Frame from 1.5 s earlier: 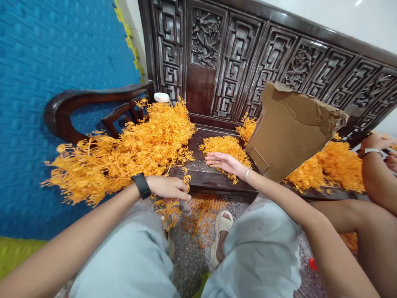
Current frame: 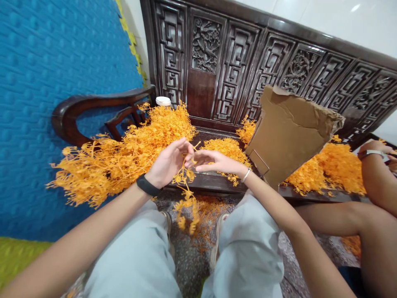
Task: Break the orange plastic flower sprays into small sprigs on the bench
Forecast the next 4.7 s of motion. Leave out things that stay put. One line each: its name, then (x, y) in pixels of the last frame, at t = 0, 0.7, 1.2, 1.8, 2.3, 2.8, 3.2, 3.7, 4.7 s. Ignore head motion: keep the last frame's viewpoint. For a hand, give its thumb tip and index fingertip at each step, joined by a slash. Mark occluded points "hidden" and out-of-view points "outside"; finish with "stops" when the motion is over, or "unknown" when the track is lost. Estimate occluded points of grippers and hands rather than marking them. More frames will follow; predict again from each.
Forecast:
orange plastic flower spray: (186, 195) (177, 182) (188, 184) (193, 189) (183, 185) (188, 187) (189, 186) (188, 187) (198, 200)
left hand: (187, 138)/(190, 154) (188, 155)/(188, 156) (200, 163)/(197, 167) (202, 164)/(195, 171) (191, 172)/(184, 180) (197, 175)/(187, 184) (198, 174)/(189, 183) (197, 171)/(186, 180) (207, 170)/(195, 179)
right hand: (196, 170)/(188, 159) (193, 161)/(192, 161) (200, 159)/(196, 153) (209, 153)/(203, 155) (235, 149)/(232, 148) (216, 148)/(212, 145) (207, 165)/(204, 163) (205, 160)/(208, 159) unknown

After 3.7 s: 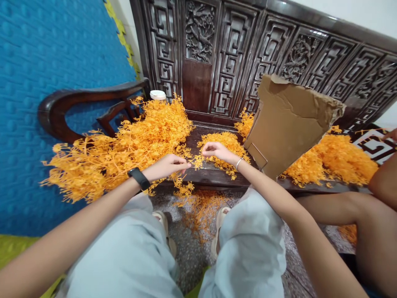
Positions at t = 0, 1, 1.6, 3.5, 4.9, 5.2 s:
orange plastic flower spray: (185, 182) (194, 194) (188, 189) (186, 181) (180, 182) (181, 182)
left hand: (193, 166)/(182, 175) (203, 165)/(191, 173) (197, 168)/(185, 176) (193, 171)/(183, 179) (193, 168)/(186, 175) (193, 167)/(185, 175)

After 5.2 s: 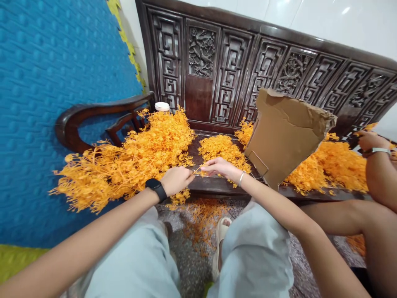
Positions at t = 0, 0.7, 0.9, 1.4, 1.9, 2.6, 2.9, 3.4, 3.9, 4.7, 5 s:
orange plastic flower spray: (184, 190) (184, 193) (187, 192) (197, 192) (206, 205) (192, 192) (188, 188) (195, 188) (198, 188) (186, 188) (183, 186)
left hand: (196, 176)/(187, 183) (196, 176)/(186, 186) (196, 174)/(188, 183) (204, 161)/(201, 168) (213, 175)/(205, 183) (195, 170)/(188, 178) (194, 170)/(188, 179) (197, 160)/(191, 167) (199, 160)/(195, 167) (188, 170)/(179, 176) (187, 170)/(178, 177)
right hand: (199, 171)/(202, 171) (203, 167)/(202, 162) (205, 163)/(205, 158) (211, 149)/(213, 144) (228, 144)/(230, 140) (207, 145)/(206, 161) (195, 161)/(200, 164) (201, 143)/(202, 146) (210, 135)/(208, 136) (227, 149)/(228, 146) (202, 144)/(200, 152)

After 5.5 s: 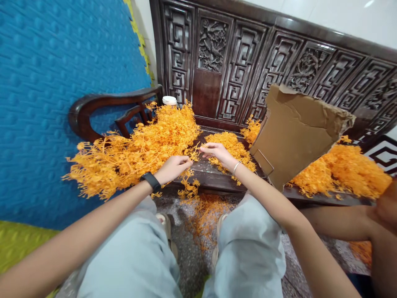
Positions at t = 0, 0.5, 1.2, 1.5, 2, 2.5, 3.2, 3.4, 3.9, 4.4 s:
orange plastic flower spray: (189, 179) (195, 182) (191, 179) (192, 178) (196, 176) (198, 178) (209, 170) (210, 169) (209, 167) (204, 170)
left hand: (194, 162)/(186, 169) (201, 157)/(193, 164) (190, 155)/(189, 163) (193, 155)/(194, 160) (195, 149)/(197, 153) (199, 151)/(198, 157) (202, 146)/(201, 151) (202, 144)/(201, 149) (201, 145)/(200, 149) (199, 145)/(202, 153)
right hand: (199, 149)/(201, 151) (208, 144)/(208, 147) (232, 146)/(234, 143) (232, 145)/(235, 142) (211, 139)/(209, 145) (203, 152)/(206, 150) (204, 140)/(206, 140) (203, 138)/(206, 139) (210, 132)/(212, 134) (230, 147)/(232, 142)

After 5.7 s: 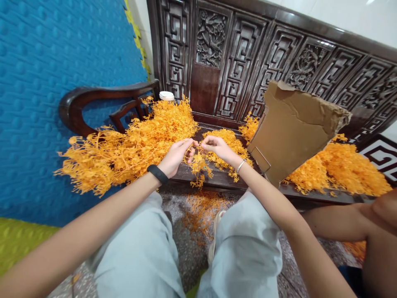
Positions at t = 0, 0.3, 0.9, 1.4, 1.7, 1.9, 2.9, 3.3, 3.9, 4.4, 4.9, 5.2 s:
orange plastic flower spray: (199, 166) (199, 166) (200, 166) (195, 167) (202, 166) (196, 165) (190, 165) (189, 151) (188, 146) (189, 146) (182, 150) (184, 150)
left hand: (195, 141)/(199, 147) (198, 141)/(200, 147) (195, 139)/(196, 147) (189, 141)/(192, 147) (189, 140)/(192, 145) (186, 140)/(190, 145) (178, 138)/(181, 143) (181, 132)/(184, 137) (183, 126)/(185, 133) (184, 131)/(184, 137) (176, 135)/(175, 142) (172, 130)/(173, 142)
right hand: (199, 147)/(203, 147) (203, 140)/(206, 142) (240, 140)/(241, 140) (236, 140)/(237, 142) (215, 138)/(214, 146) (201, 148)/(200, 151) (185, 157)/(191, 155) (193, 144)/(197, 143) (194, 139)/(195, 136) (205, 131)/(204, 127) (233, 141)/(233, 136) (220, 139)/(219, 138)

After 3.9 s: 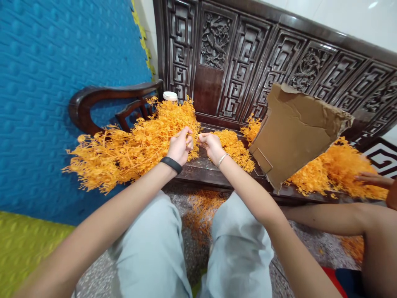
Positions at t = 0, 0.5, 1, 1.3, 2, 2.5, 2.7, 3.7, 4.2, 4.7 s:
orange plastic flower spray: (193, 146) (194, 145) (188, 149) (190, 149) (193, 152) (193, 151) (193, 151) (207, 162) (213, 163) (209, 156)
left hand: (189, 126)/(191, 133) (190, 131)/(189, 137) (181, 135)/(181, 142) (178, 130)/(180, 141) (184, 132)/(184, 142) (184, 131)/(185, 140) (182, 129)/(185, 139) (197, 133)/(196, 148) (206, 143)/(204, 160) (218, 178)/(214, 181)
right hand: (198, 139)/(200, 136) (208, 131)/(208, 128) (235, 141)/(235, 136) (223, 140)/(222, 139) (201, 151)/(201, 156) (199, 143)/(201, 148) (199, 141)/(201, 146) (235, 135)/(232, 137) (226, 134)/(225, 146) (202, 147)/(199, 142)

